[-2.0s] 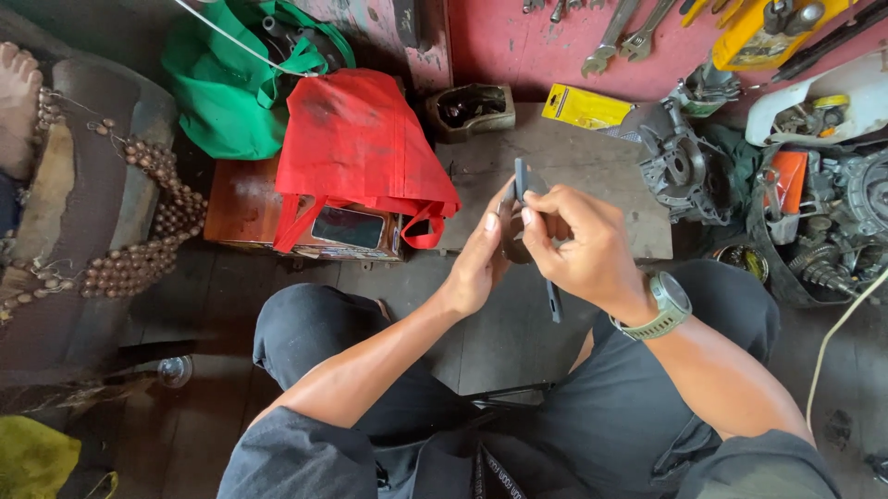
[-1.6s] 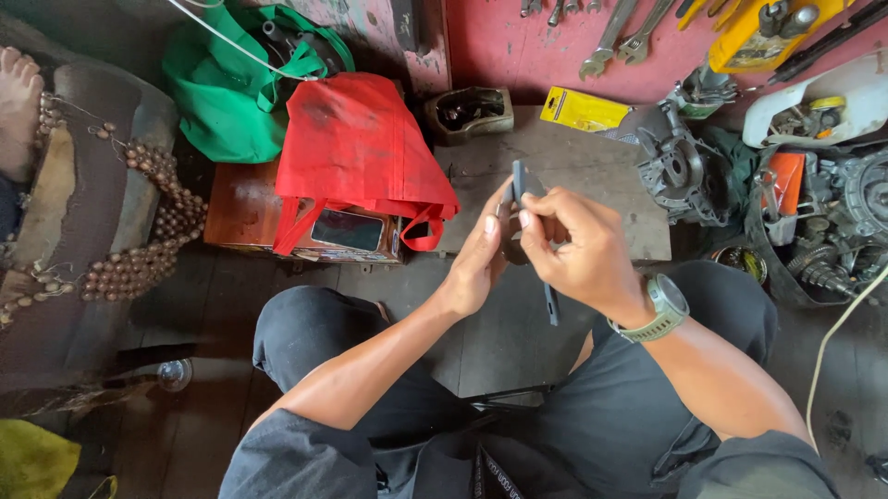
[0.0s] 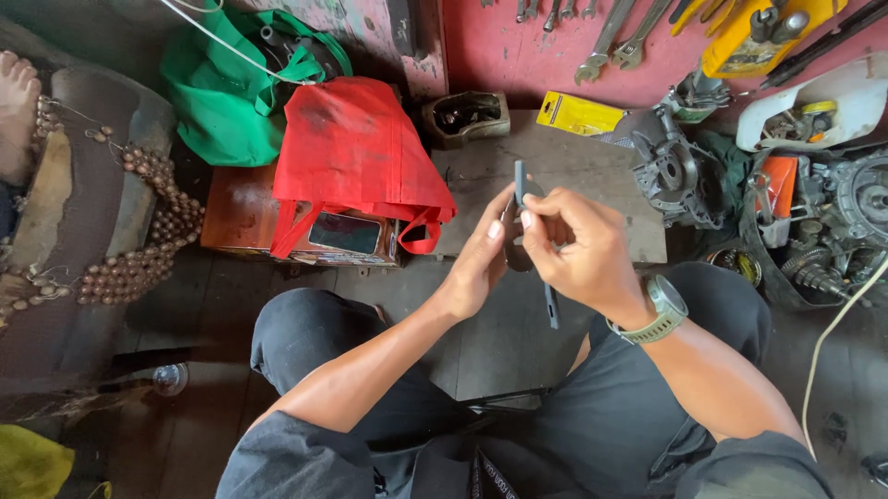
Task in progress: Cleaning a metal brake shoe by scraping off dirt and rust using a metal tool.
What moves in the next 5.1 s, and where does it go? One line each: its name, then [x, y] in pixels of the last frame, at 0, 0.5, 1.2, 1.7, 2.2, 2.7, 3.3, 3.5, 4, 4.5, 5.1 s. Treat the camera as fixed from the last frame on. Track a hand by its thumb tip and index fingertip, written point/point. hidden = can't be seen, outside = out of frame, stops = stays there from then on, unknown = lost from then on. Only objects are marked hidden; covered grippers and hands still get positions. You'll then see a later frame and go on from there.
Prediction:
flat gray metal scraping tool: [537, 245] [529, 254] [532, 252] [531, 254] [530, 254] [529, 258] [534, 261] [532, 262] [544, 247] stops
left hand: [493, 225]/[524, 179] [487, 217]/[515, 171] [492, 217]/[518, 173] [491, 218]/[516, 174] [486, 218]/[512, 171] [484, 218]/[511, 170] [486, 228]/[516, 178] [489, 228]/[514, 180] [503, 218]/[533, 174] [512, 211]/[538, 165] [513, 214]/[536, 167]
right hand: [529, 211]/[527, 209] [519, 221]/[517, 220] [520, 218]/[521, 221] [518, 223]/[518, 222] [519, 223]/[515, 218] [519, 225]/[515, 224] [523, 227]/[521, 225] [520, 228]/[517, 228] [537, 212]/[535, 211] stops

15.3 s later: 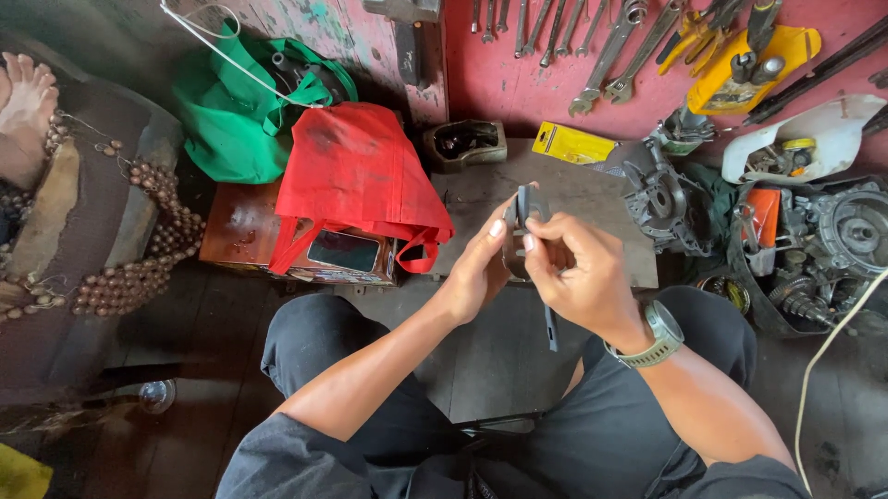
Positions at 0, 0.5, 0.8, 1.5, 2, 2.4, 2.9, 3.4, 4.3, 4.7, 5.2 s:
left hand: [503, 225]/[533, 190] [510, 228]/[543, 192] [507, 227]/[542, 192] [506, 227]/[541, 194] [501, 225]/[526, 181] [512, 239]/[533, 189] [504, 231]/[528, 178] [507, 236]/[537, 189] [481, 221]/[525, 189] [489, 232]/[520, 189] [482, 232]/[512, 193]

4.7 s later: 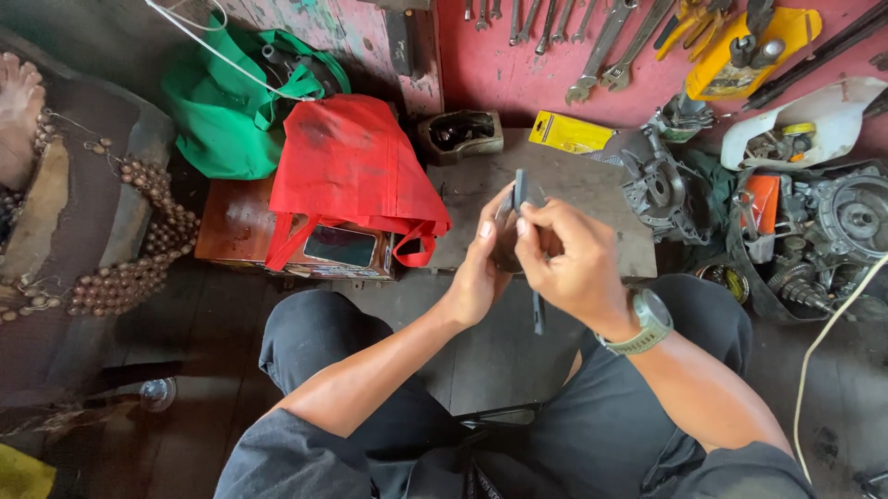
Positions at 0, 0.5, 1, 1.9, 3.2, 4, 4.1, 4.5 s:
left hand: [483, 225]/[514, 181] [477, 225]/[507, 185] [478, 228]/[506, 188] [491, 234]/[510, 188] [502, 242]/[518, 192] [499, 225]/[519, 175] stops
right hand: [526, 219]/[523, 213] [516, 228]/[512, 224] [519, 231]/[515, 228] [528, 228]/[520, 225] [540, 213]/[533, 212] [537, 213]/[532, 210] [537, 214]/[532, 208] [541, 205]/[538, 186]

